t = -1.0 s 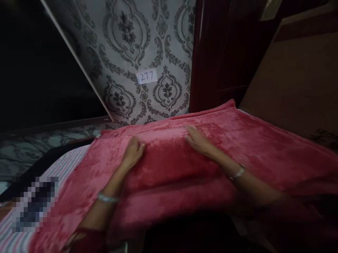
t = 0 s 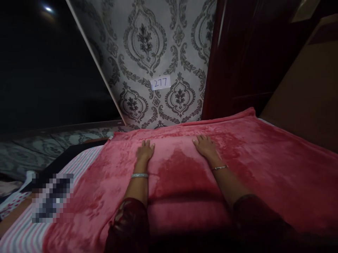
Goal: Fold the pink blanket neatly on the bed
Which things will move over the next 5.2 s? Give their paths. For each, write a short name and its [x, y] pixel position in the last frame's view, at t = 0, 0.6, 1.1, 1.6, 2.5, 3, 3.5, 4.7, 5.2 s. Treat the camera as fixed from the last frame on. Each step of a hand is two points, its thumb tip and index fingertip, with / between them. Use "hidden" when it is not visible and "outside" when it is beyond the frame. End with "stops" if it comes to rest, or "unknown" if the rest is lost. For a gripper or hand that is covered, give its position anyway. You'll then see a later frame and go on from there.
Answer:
small folded pink blanket: [178, 163] [178, 162] [179, 163] [179, 164] [177, 164] [184, 161] [183, 170] stops
left hand: [154, 144]/[149, 140] [145, 156]/[138, 153] [141, 172]/[133, 161] [128, 180]/[126, 168] [132, 186]/[136, 177] [124, 122]/[125, 121] [148, 140]/[147, 141] [153, 145]/[152, 146] [149, 143]/[148, 143]
right hand: [194, 140]/[196, 137] [211, 152]/[208, 148] [216, 165]/[213, 152] unknown

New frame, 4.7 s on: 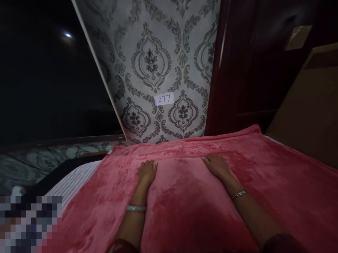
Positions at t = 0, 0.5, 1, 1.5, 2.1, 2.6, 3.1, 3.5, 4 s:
small folded pink blanket: [187, 193] [187, 196] [191, 190] [186, 173] [186, 180] stops
left hand: [157, 163]/[155, 163] [152, 162]/[150, 161] [145, 154]/[143, 152] [140, 197]/[138, 190] [173, 170]/[171, 158] [169, 159]/[163, 154] [155, 157]/[152, 155] stops
right hand: [204, 158]/[205, 161] [216, 158]/[214, 157] unknown

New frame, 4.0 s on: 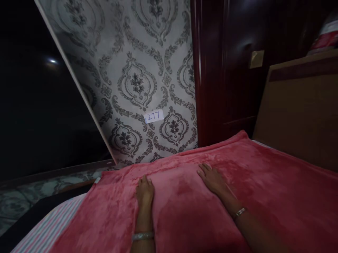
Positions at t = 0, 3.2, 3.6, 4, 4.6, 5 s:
small folded pink blanket: [185, 201] [190, 209] [189, 206] stops
left hand: [148, 180]/[145, 176] [143, 173]/[144, 171] [164, 180]/[157, 175] [163, 181]/[156, 176] [168, 205]/[167, 191] outside/[197, 243]
right hand: [199, 171]/[199, 165] [210, 156]/[206, 156] [196, 172]/[195, 167] [196, 172]/[195, 167] [194, 176]/[187, 169] [176, 203]/[166, 193]

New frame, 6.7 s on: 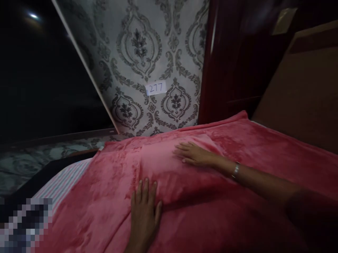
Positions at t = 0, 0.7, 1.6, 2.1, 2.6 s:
small folded pink blanket: [181, 166] [181, 166] [181, 166] [181, 166] [188, 167]
left hand: [155, 200]/[156, 183] [207, 149]/[212, 142] [173, 132]/[171, 130] [158, 157]/[153, 149] [147, 167]/[140, 160]
right hand: [180, 161]/[173, 152] [200, 178]/[189, 164] [201, 178]/[190, 162] [201, 154]/[198, 145] [219, 155]/[218, 144]

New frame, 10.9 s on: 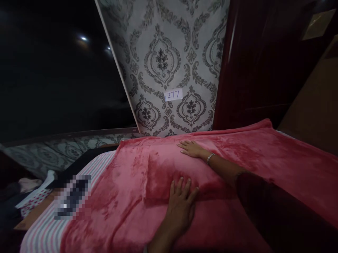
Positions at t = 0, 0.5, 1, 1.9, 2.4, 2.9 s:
left hand: [195, 203]/[199, 188] [174, 199]/[176, 184] [173, 207]/[176, 186] [169, 200]/[173, 184] [212, 156]/[216, 152] [208, 147]/[209, 141]
right hand: [180, 152]/[177, 145] [166, 176]/[155, 172] [164, 151]/[162, 146] [178, 172]/[172, 162] [200, 185]/[190, 169] [203, 186]/[194, 167]

